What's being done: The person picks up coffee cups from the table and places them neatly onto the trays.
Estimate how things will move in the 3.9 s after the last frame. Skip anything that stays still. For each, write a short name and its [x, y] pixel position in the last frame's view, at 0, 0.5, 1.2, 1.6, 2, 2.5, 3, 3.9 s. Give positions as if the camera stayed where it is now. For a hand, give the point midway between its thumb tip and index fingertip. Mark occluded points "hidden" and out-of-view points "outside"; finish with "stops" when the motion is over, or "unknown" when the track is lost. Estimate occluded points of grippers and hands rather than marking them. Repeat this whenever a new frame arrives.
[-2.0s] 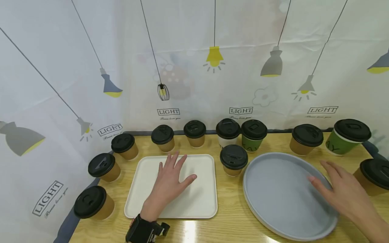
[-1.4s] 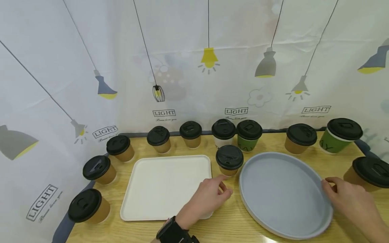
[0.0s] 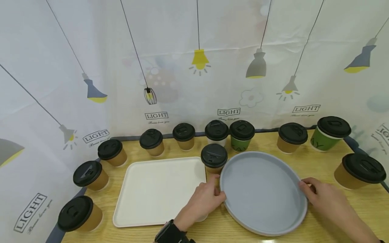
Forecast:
brown coffee cup with black lid: [359, 171] [359, 171] [353, 172] [354, 172] [355, 169] [309, 155] [286, 157] [279, 164]
right hand: [298, 178] [360, 149] [350, 156] [350, 157] [352, 156] [306, 148] [283, 152] [277, 156]

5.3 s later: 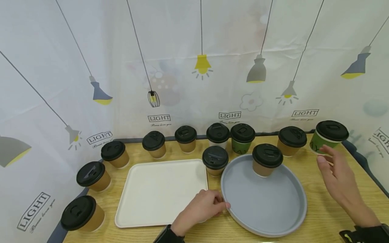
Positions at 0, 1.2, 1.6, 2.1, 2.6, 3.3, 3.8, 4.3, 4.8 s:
brown coffee cup with black lid: [291, 141] [291, 141] [289, 140] [288, 140] [299, 143] [304, 149] [299, 160] [293, 168] [288, 174]
left hand: [225, 201] [222, 182] stops
right hand: [315, 150] [291, 136] [288, 134] [287, 135] [298, 137] [303, 143] [297, 153] [290, 161] [285, 167]

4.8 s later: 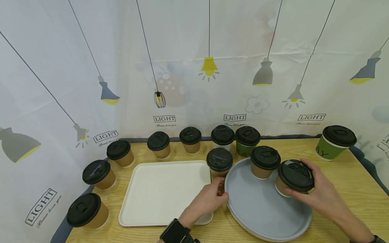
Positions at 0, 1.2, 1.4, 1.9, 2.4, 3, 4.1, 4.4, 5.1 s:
brown coffee cup with black lid: [264, 162] [264, 162] [264, 162] [260, 162] [250, 165] [249, 165] stops
brown coffee cup with black lid: [294, 178] [294, 178] [294, 178] [291, 175] [280, 167] [279, 166] [275, 165] stops
right hand: [290, 171] [298, 168] [309, 162] [320, 156] [320, 155] [342, 143] [330, 131] [331, 133] [332, 134]

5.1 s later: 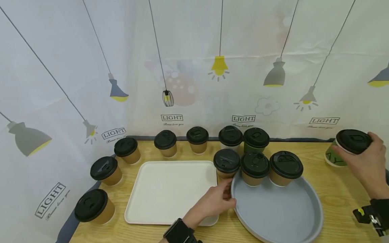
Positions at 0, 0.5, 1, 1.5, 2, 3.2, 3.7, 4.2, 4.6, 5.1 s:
brown coffee cup with black lid: [254, 169] [254, 169] [254, 169] [254, 169] [254, 169] [254, 169] [254, 169] [253, 171] [252, 173] [257, 178]
brown coffee cup with black lid: [285, 169] [285, 169] [285, 169] [285, 169] [285, 169] [285, 169] [285, 169] [280, 167] [278, 166] [273, 165]
large green coffee cup with black lid: [348, 148] [348, 153] [342, 162] [333, 173] [320, 183] [312, 191] [312, 191] [310, 185] [308, 183] [304, 179]
left hand: [235, 186] [234, 187] [235, 187] [235, 187] [234, 187] [234, 187] [234, 182] [232, 187] [234, 191] [222, 184]
right hand: [347, 139] [347, 145] [340, 153] [330, 164] [316, 175] [311, 181] [333, 170] [328, 171] stops

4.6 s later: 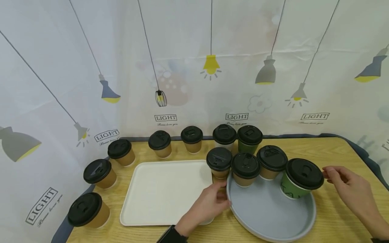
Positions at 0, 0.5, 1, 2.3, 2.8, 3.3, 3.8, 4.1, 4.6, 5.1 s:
brown coffee cup with black lid: [219, 163] [219, 163] [218, 162] [209, 154] [207, 150] [219, 154] [239, 170] [245, 185] [250, 202] [253, 206]
left hand: [229, 189] [217, 182] [214, 158] [209, 151] [209, 147] [219, 151] [239, 168] [244, 180] [247, 195] [249, 200]

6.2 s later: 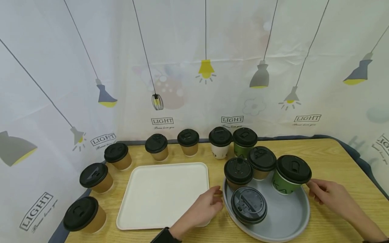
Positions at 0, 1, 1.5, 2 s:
brown coffee cup with black lid: [238, 174] [246, 204] [266, 214] [282, 215]
brown coffee cup with black lid: [261, 163] [238, 173] [238, 190] [244, 202]
large green coffee cup with black lid: [291, 175] [261, 161] [245, 163] [239, 171]
brown coffee cup with black lid: [249, 206] [286, 217] [299, 204] [299, 192]
left hand: [221, 190] [218, 171] [217, 175] [225, 181]

